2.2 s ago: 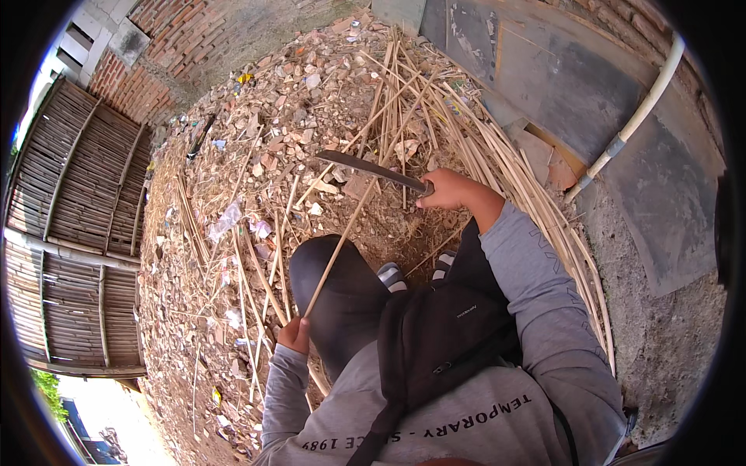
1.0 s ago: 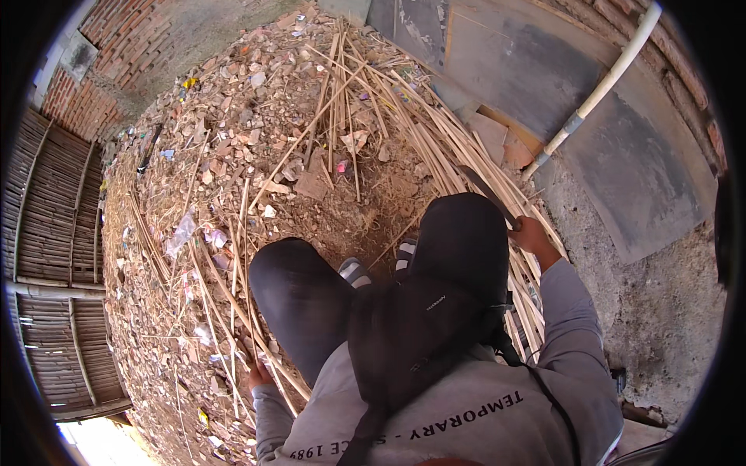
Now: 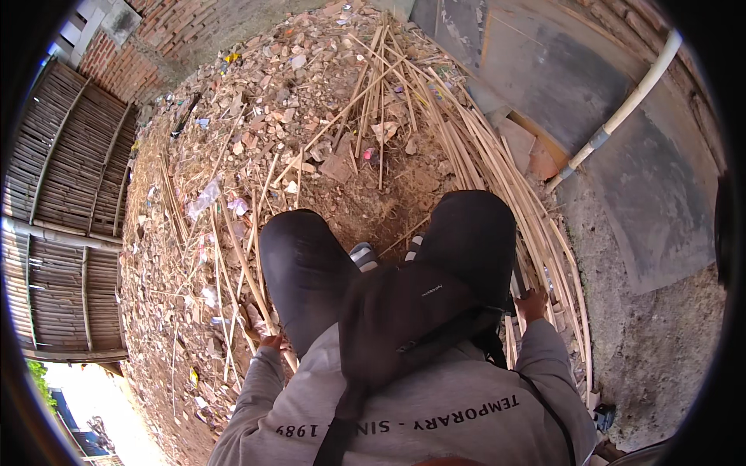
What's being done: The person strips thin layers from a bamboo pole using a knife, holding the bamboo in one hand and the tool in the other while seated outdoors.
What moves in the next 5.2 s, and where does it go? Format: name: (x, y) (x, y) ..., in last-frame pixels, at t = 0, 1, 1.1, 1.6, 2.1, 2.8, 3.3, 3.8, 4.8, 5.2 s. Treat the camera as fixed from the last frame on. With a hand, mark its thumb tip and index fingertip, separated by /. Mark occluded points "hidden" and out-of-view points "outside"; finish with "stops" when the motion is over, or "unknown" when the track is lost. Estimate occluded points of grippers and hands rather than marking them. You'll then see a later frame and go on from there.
machete knife: (519, 277) hidden hidden (556, 235) (473, 195) (365, 148) (354, 170) (348, 187) (337, 163) (332, 175)
thin bamboo strip: (255, 250) (258, 264) (256, 271) (242, 242) (408, 207) (293, 239) (308, 238) (328, 226) (318, 224) (318, 221)
left hand: (279, 333)/(282, 336) (293, 322)/(297, 326) (288, 320)/(294, 323) (248, 260)/(250, 258) (294, 218)/(269, 182) (275, 253)/(265, 254) (272, 291)/(266, 301) (283, 279)/(274, 292) (278, 285)/(268, 289) (282, 287)/(274, 296)
right hand: (521, 298)/(530, 295) (500, 302)/(506, 302) (503, 296)/(510, 296) (553, 280)/(558, 276) (525, 243)/(526, 231) (433, 169)/(435, 157) (404, 179)/(410, 166) (403, 198)/(408, 186) (383, 186)/(384, 171) (382, 196)/(383, 182)

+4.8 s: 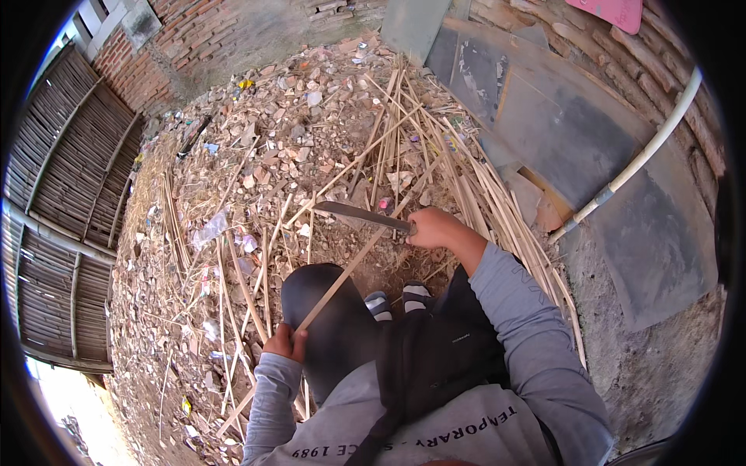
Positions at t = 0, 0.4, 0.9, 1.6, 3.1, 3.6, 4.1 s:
machete knife: (366, 216) (363, 228) (370, 225) (466, 166) hidden hidden hidden
thin bamboo strip: (345, 275) (346, 272) (351, 284) (329, 260) (317, 261) (316, 260) (326, 260)
left hand: (303, 332)/(291, 334) (308, 335)/(297, 342) (307, 336)/(297, 345) (297, 328)/(298, 341) (288, 328)/(282, 340) stops
right hand: (410, 241)/(410, 226) (410, 252)/(411, 238) (415, 248)/(416, 238) (482, 221)/(493, 217) (458, 339)/(455, 338) (452, 342)/(448, 341) (497, 324)/(494, 323)

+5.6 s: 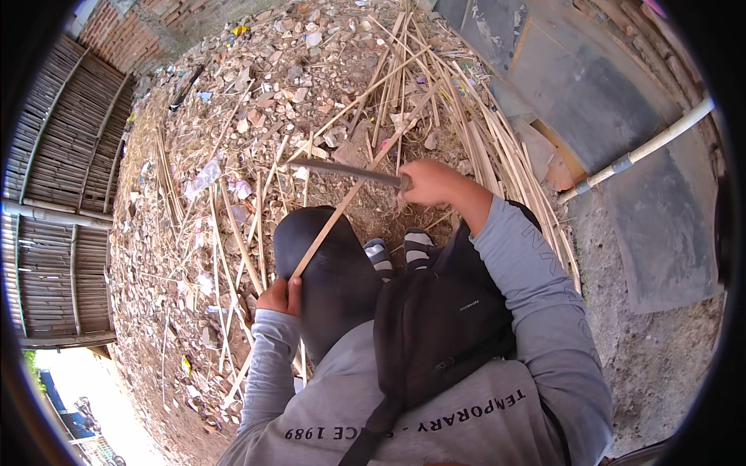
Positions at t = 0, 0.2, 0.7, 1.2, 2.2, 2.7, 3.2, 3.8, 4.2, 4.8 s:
machete knife: (347, 171) (355, 163) (350, 185) (364, 171) (390, 129) (390, 131) (387, 135) (360, 167) (374, 139) (365, 144)
right hand: (406, 198)/(408, 187) (411, 190)/(415, 179) (418, 199)/(418, 187) (426, 193)/(425, 174) (429, 178)/(435, 166) (426, 180)/(433, 166) (428, 183)/(433, 167) (419, 188)/(423, 170) (423, 174)/(432, 162) (424, 175)/(427, 161)

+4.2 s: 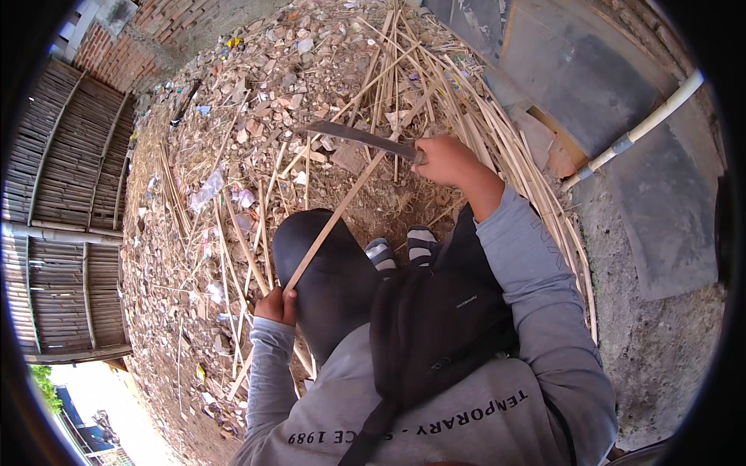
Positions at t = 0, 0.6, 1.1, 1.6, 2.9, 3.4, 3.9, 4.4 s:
machete knife: (366, 139) (357, 144) (355, 157) (355, 150) (375, 128) (376, 125) (376, 121) (357, 156)
left hand: (294, 290)/(283, 302) (294, 288)/(284, 303) (293, 291)/(284, 304) (291, 291)/(284, 302) (288, 295)/(291, 313) (287, 295)/(293, 309) (287, 293)/(294, 309) (286, 306)/(293, 317)
right hand: (417, 170)/(426, 157) (418, 171)/(420, 157) (415, 173)/(422, 159) (417, 170)/(422, 158) (416, 172)/(424, 157) (416, 168)/(426, 155) (414, 166)/(425, 151) (412, 184)/(417, 166)

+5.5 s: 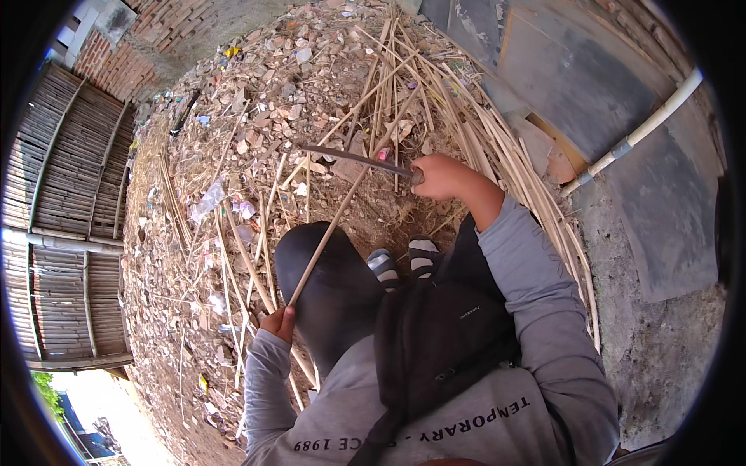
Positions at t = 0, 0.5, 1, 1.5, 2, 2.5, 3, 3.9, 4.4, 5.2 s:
machete knife: (358, 160) (361, 158) (370, 146) (380, 137) (380, 134) (382, 138) (383, 128) (370, 146) (369, 138) (373, 134)
right hand: (414, 190)/(421, 175) (418, 188)/(420, 176) (425, 185)/(427, 169) (427, 176)/(433, 160) (425, 177)/(431, 159) (426, 177)/(433, 162) (427, 173)/(433, 156) (424, 179)/(427, 163) stops

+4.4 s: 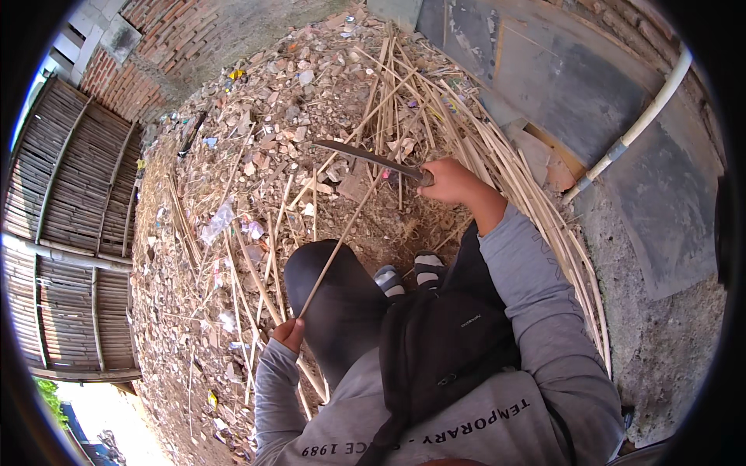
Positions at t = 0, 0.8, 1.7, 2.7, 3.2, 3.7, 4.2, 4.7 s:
machete knife: (372, 157) (375, 153) (374, 155) (366, 176) (378, 163) (376, 171) (378, 161) (371, 175)
right hand: (423, 190)/(428, 178) (421, 191)/(428, 177) (422, 192)/(425, 173) (429, 200)/(427, 190) (429, 195)/(430, 182) (425, 201)/(428, 187) (425, 197)/(431, 185) (420, 210)/(424, 196)

